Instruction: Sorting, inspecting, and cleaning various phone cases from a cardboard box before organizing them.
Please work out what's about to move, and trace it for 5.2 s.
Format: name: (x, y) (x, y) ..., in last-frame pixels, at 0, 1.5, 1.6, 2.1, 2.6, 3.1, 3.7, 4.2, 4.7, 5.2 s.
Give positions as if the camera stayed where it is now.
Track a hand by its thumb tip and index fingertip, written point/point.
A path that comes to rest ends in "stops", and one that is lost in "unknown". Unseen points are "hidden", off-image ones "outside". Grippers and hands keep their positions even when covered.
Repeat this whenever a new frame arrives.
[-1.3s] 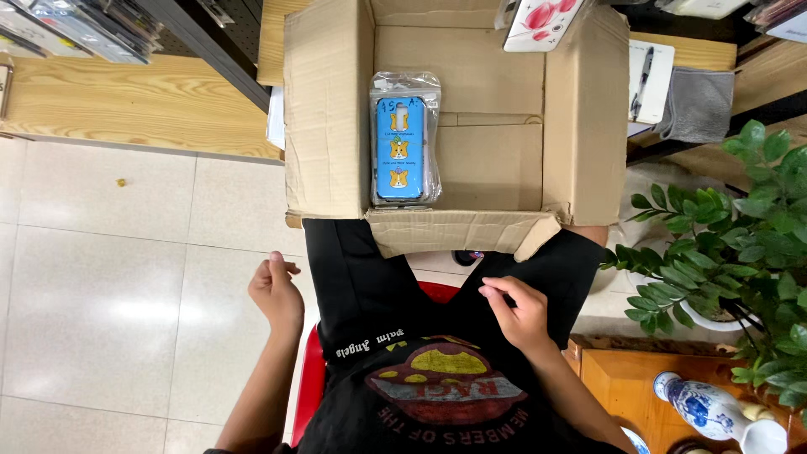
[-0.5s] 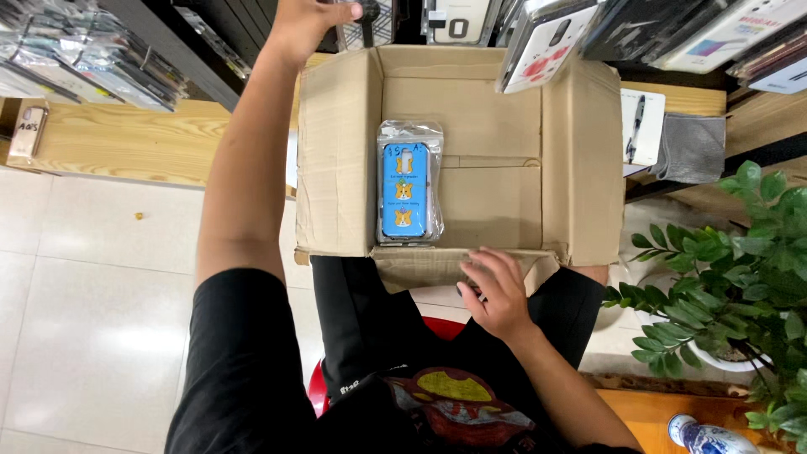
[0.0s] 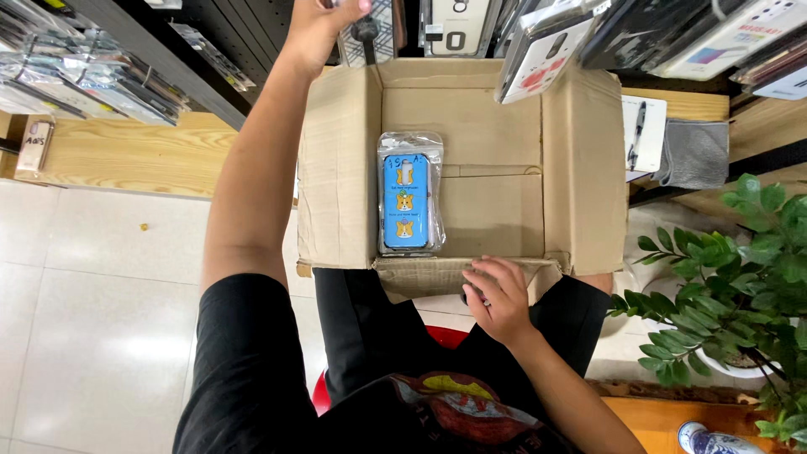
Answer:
plaid phone case in plastic bag: (367, 28) (442, 276) (455, 275) (490, 261) (489, 268) (468, 273) (432, 306) (432, 369) (435, 353) (443, 322)
bagged pink and black phone cases: hidden hidden hidden (433, 272) (429, 285) (424, 296) hidden hidden hidden hidden
gray cleaning cloth: (695, 154) (695, 154) (695, 154) (695, 154) (695, 154) (695, 154) (695, 154) (695, 154) (698, 145) (755, 185)
left hand: (366, 2)/outside (441, 256)/(421, 218) (431, 267)/(437, 233) (430, 272)/(436, 253) (432, 281)/(428, 261) (413, 266)/(428, 265) (412, 293)/(457, 264) (412, 354)/(454, 325) (418, 337)/(456, 312) (422, 309)/(462, 288)
right hand: (468, 282)/(466, 274) (448, 311)/(459, 266) (453, 314)/(460, 272) (492, 291)/(494, 280) (493, 298)/(498, 291) (475, 299)/(482, 288) (464, 332)/(477, 291) (659, 188)/(690, 166) (690, 180)/(700, 156) (798, 181)/(793, 176)

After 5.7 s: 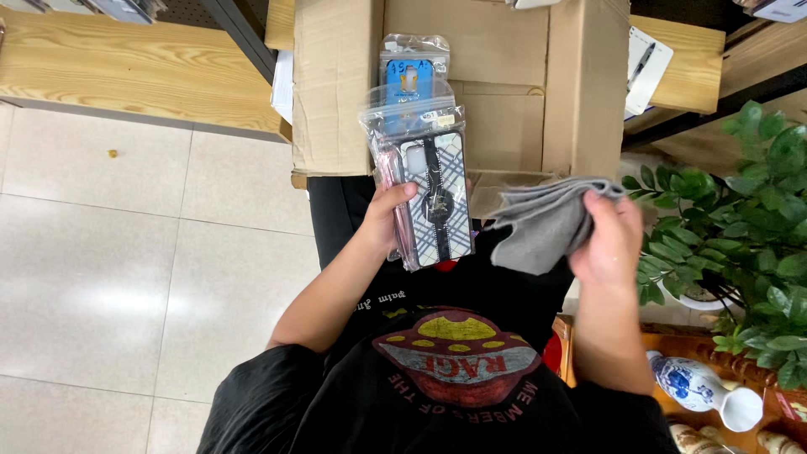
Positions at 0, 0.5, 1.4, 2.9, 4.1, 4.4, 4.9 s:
plaid phone case in plastic bag: (436, 198) (444, 198) (486, 138) (457, 148) (475, 150) (475, 140) (478, 138)
bagged pink and black phone cases: (396, 202) (400, 208) (351, 267) (376, 274) stops
gray cleaning cloth: (550, 222) (484, 280) (484, 242) (456, 254) (455, 262) (452, 254) (452, 251)
left hand: (415, 189)/(428, 161) (416, 187)/(418, 157) (340, 255)/(298, 224) (431, 151)/(439, 133) (483, 152)/(460, 155) (463, 113)/(467, 126) (465, 154)/(453, 129)
right hand: (587, 194)/(587, 190) (462, 233)/(468, 228) (487, 186)/(488, 191) (445, 226)/(446, 217) (436, 223)/(436, 211) (439, 226)/(438, 217) (444, 223)/(445, 207)

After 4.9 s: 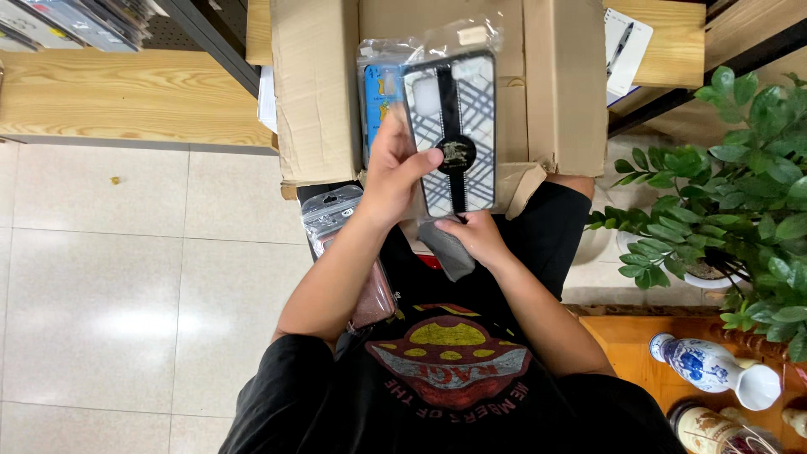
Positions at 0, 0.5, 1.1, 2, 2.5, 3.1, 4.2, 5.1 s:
plaid phone case in plastic bag: (453, 135) (372, 135) (385, 147) (426, 162) (398, 174) (450, 185) (409, 161) (417, 154)
gray cleaning cloth: (446, 248) (444, 201) (447, 189) (494, 206) (464, 221) (513, 169) (456, 247) (419, 225)
left hand: (441, 152)/(428, 128) (368, 152)/(345, 140) (372, 162)/(353, 147) (411, 172)/(411, 145) (393, 172)/(429, 154) (440, 192)/(442, 164) (404, 169)/(379, 106) (404, 176)/(387, 108)
right hand: (437, 221)/(437, 205) (451, 191)/(455, 182) (446, 197)/(454, 195) (524, 183)/(517, 189) (487, 197)/(482, 201) (476, 183)/(491, 182) (464, 242)/(463, 222) (411, 259)/(398, 248)

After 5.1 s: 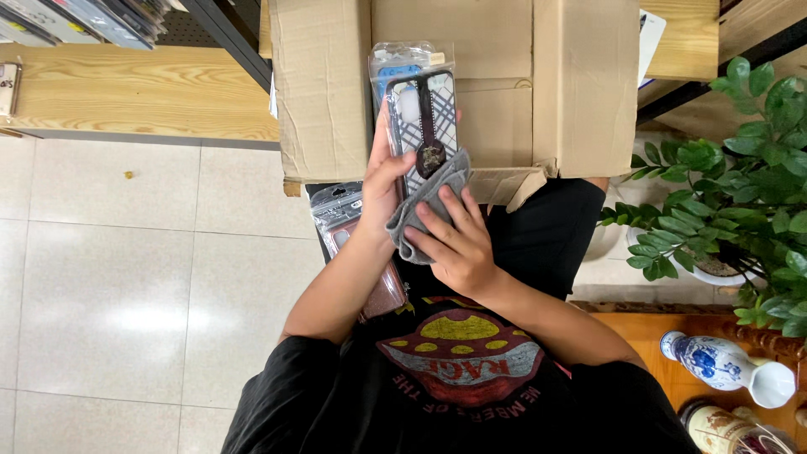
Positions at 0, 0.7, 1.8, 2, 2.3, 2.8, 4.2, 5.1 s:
plaid phone case in plastic bag: (425, 136) hidden (408, 154) (408, 151) (414, 155) (445, 230) (435, 217) (413, 133)
gray cleaning cloth: (426, 208) (438, 169) (453, 212) (461, 214) (465, 224) (450, 155) (462, 138) (479, 218)
left hand: (412, 157)/(395, 91) (452, 211)/(457, 176) (390, 120)/(392, 116) (378, 123)/(382, 112) (364, 137)/(416, 98) (431, 159)/(434, 108) (405, 162)/(452, 148) (381, 132)/(379, 109)
right hand: (419, 242)/(405, 231) (427, 203)/(427, 171) (449, 212)/(452, 190) (460, 217)/(466, 197) (465, 212)/(466, 208) (457, 171)/(453, 148) (458, 166)/(450, 134) (475, 208)/(475, 195)

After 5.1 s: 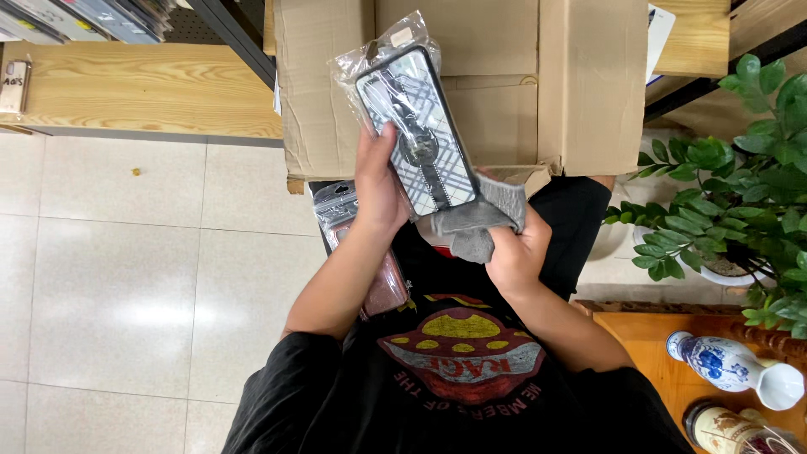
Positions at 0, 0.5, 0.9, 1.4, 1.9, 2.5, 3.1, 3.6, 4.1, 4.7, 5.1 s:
plaid phone case in plastic bag: (415, 131) (421, 158) (397, 137) (447, 159) (453, 208) (455, 158) (448, 206) (450, 213) (417, 164) (444, 168) (449, 131)
gray cleaning cloth: (480, 217) (452, 245) (519, 203) (430, 228) (509, 117) (441, 228) (535, 137) (490, 149) (487, 215) (464, 238) (461, 235)
left hand: (383, 130)/(381, 107) (372, 155)/(446, 120) (364, 137)/(412, 79) (392, 161)/(460, 145) (431, 212)/(439, 148) (401, 165)/(452, 140) (453, 220)/(447, 155) (451, 235)/(454, 175) (379, 166)/(438, 108) (407, 160)/(474, 113) (446, 143)/(421, 93)
right hand: (476, 206)/(477, 193) (464, 245)/(451, 238) (521, 207)/(525, 189) (417, 270)/(395, 224) (500, 135)/(484, 121) (433, 237)/(426, 202) (539, 148)/(529, 114) (502, 148)/(477, 149) (500, 198)/(485, 213) (482, 209)/(466, 214) (477, 212)/(464, 209)

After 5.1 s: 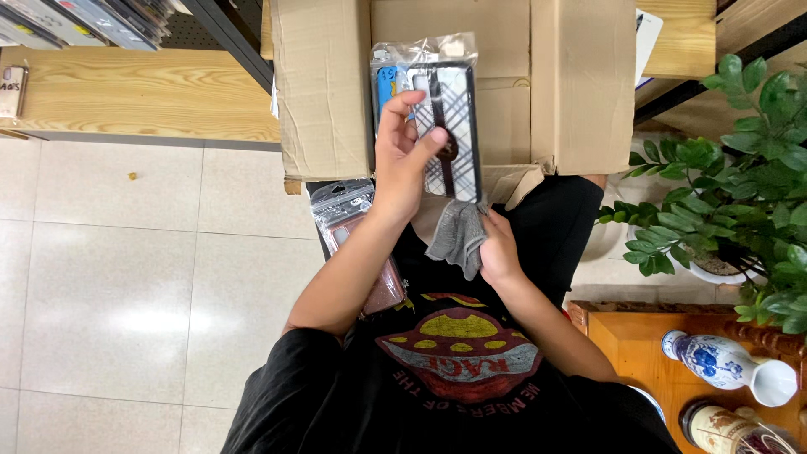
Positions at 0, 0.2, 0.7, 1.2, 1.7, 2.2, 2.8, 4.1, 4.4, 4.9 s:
plaid phone case in plastic bag: (446, 131) (444, 116) (476, 111) (444, 82) (463, 118) (455, 124) stops
bagged pink and black phone cases: (372, 262) (372, 262) (372, 262) (372, 262) (372, 262) (372, 262) (372, 262) (356, 259) (373, 232) (351, 242)
gray cleaning cloth: (459, 236) (458, 234) (454, 234) (451, 235) (450, 239) (454, 234) (470, 236) (466, 235) (468, 213) (433, 243)
left hand: (444, 143)/(419, 95) (432, 140)/(396, 87) (443, 147)/(430, 128) (422, 93)/(402, 62) (446, 118)/(471, 53) (445, 141)/(442, 117) (459, 238)/(459, 204) (355, 249)/(337, 245) (386, 212)/(380, 210) (335, 211)/(345, 212)
right hand: (475, 213)/(462, 210) (474, 211)/(461, 207) (469, 216)/(456, 210) (461, 214)/(449, 212) (461, 217)/(450, 211) (469, 215)/(458, 210) (460, 219)/(460, 205) (476, 213)/(477, 226) (477, 205)/(476, 217) (435, 236)/(435, 244)

